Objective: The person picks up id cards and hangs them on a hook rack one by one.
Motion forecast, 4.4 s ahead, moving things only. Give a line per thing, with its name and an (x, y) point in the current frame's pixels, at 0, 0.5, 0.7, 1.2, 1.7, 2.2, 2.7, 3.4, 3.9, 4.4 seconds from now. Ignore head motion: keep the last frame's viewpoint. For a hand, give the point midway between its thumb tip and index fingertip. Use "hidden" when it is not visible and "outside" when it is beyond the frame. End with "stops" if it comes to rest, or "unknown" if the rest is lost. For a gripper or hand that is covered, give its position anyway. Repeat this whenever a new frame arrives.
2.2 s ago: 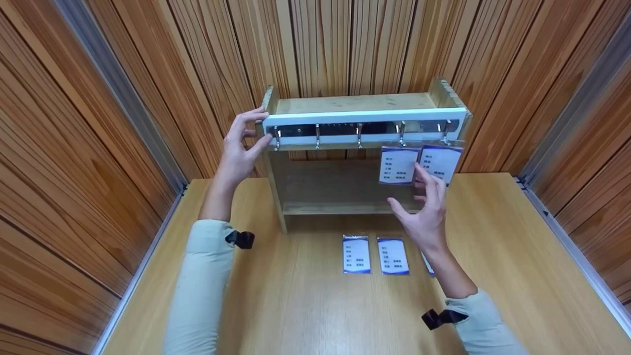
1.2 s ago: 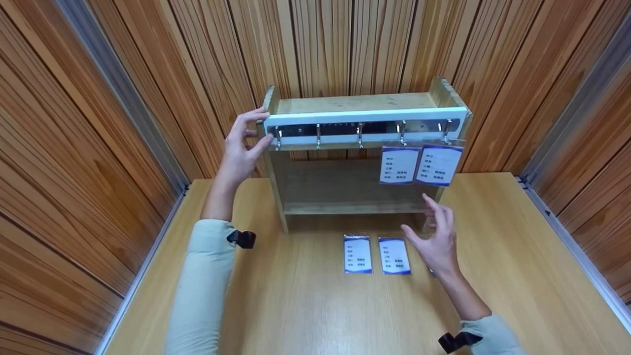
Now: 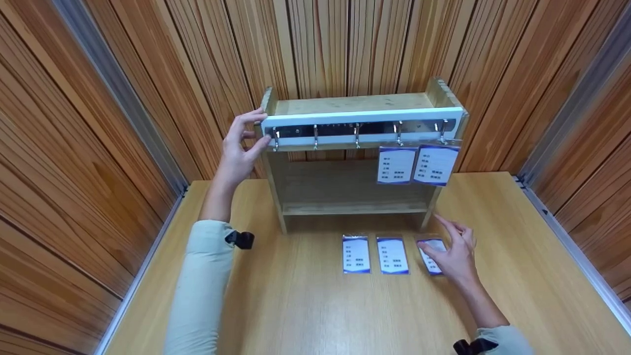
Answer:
white and blue ID card: (433, 256) (433, 256) (432, 256) (432, 255) (431, 256) (428, 253) (429, 253) (425, 249) (417, 247) (404, 245)
right hand: (431, 230) (430, 236) (428, 238) (426, 243) (427, 244) (425, 245) (423, 243) (420, 240) (412, 237) (401, 237)

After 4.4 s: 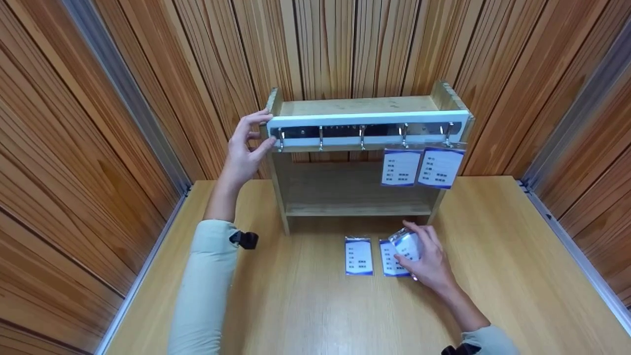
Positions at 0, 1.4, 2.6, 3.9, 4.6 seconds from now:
white and blue ID card: (408, 248) (384, 219) (372, 191) (366, 169) (365, 169)
right hand: (404, 239) (379, 211) (367, 182) (360, 159) (360, 159)

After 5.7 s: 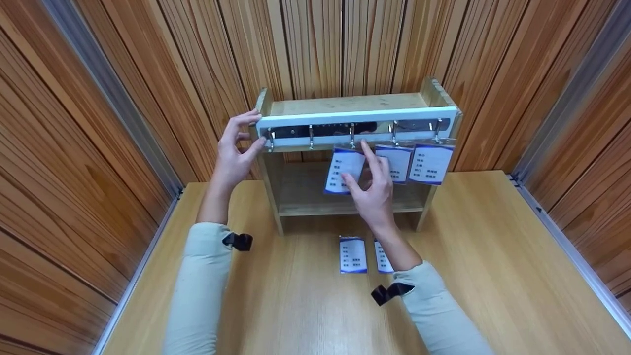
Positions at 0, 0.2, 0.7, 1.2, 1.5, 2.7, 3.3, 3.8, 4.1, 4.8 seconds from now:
right hand: (356, 159) (356, 160) (359, 162) (365, 179) (371, 187) (389, 211) (392, 223) (387, 234) (383, 239) (379, 246)

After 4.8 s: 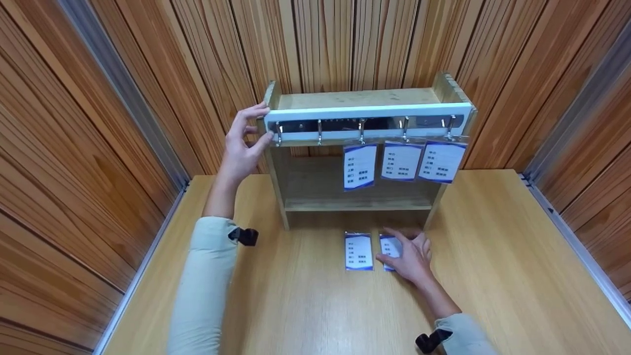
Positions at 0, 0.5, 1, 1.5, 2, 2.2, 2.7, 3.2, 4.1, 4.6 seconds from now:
white and blue ID card: (393, 251) (392, 252) (392, 250) (394, 245) (393, 242) (392, 241) (388, 238) (378, 234) (363, 228) (355, 218)
right hand: (385, 243) (389, 243) (389, 242) (392, 241) (391, 238) (391, 238) (389, 233) (378, 228) (364, 220) (355, 212)

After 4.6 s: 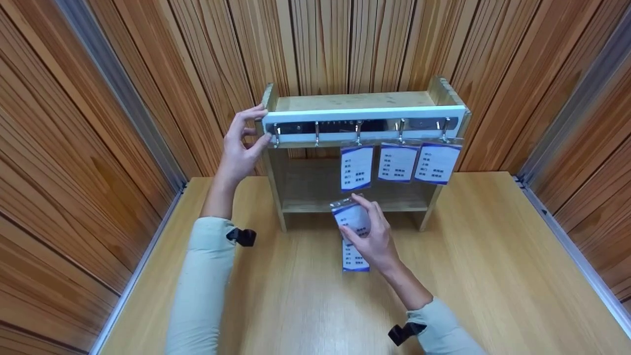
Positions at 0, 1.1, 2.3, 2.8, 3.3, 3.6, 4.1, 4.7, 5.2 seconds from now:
white and blue ID card: (352, 219) (328, 183) (320, 168) (320, 171) (319, 170) stops
right hand: (352, 213) (329, 174) (319, 157) (320, 158) (320, 158) (320, 157) (323, 158) (327, 164) (333, 177)

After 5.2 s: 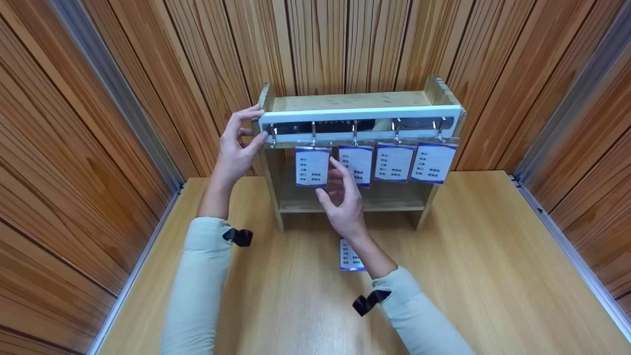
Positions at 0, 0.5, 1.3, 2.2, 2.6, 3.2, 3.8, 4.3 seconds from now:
right hand: (330, 176) (333, 187) (343, 211) (359, 225) (356, 233) (347, 246) stops

